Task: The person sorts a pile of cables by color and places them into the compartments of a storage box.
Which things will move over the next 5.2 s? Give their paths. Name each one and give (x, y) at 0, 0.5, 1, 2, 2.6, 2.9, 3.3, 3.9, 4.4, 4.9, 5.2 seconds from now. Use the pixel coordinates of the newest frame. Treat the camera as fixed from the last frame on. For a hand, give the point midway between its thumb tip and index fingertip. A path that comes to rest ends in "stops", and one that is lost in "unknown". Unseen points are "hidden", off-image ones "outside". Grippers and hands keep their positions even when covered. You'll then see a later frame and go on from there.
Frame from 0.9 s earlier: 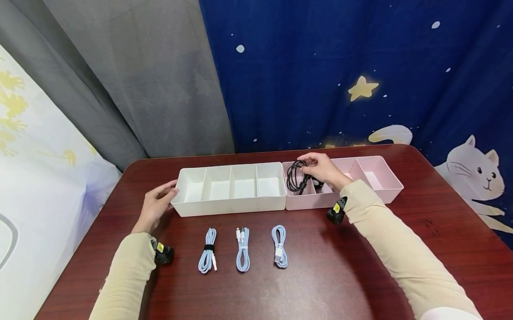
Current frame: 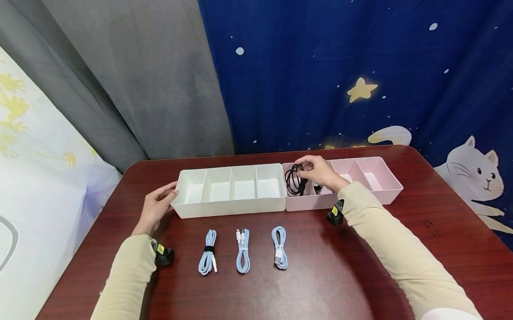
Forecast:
right hand: (292, 169) (290, 171) (290, 173) (291, 171) (292, 176) (293, 183) (290, 192) (282, 216) (280, 227) (279, 233) (278, 233)

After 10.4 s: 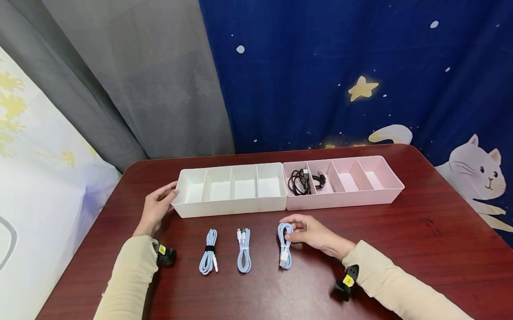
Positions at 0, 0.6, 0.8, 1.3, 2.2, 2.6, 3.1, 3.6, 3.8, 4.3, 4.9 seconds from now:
light blue cable with white tie: (285, 246) (286, 244) (286, 244) (286, 241) (283, 233) (281, 228) (281, 221) (281, 212) (281, 208) (280, 200) (275, 188)
right hand: (278, 232) (279, 229) (279, 229) (279, 227) (274, 218) (273, 213) (272, 205) (273, 195) (273, 192) (272, 183) (267, 171)

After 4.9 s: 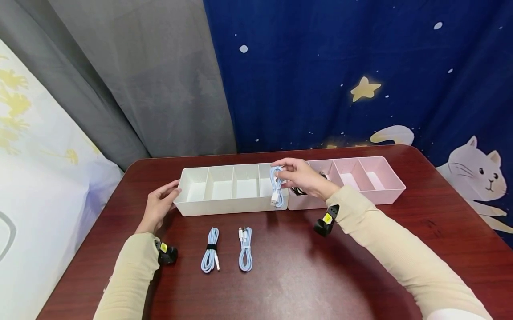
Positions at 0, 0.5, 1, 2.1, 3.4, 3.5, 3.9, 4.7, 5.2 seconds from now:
light blue cable with white tie: (277, 188) (275, 182) (273, 178) (270, 177) (265, 183) stops
right hand: (269, 170) (266, 166) (265, 163) (263, 164) (256, 174) stops

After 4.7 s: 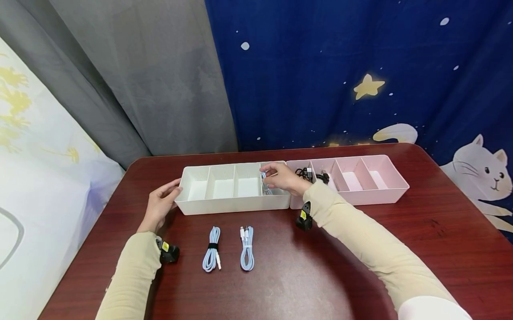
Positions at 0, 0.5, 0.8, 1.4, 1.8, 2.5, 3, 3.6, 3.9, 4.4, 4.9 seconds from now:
right hand: (256, 176) (258, 177) (259, 177) (262, 176) (263, 178) (261, 189) (258, 200) (252, 216) (252, 221) (253, 226) (250, 232)

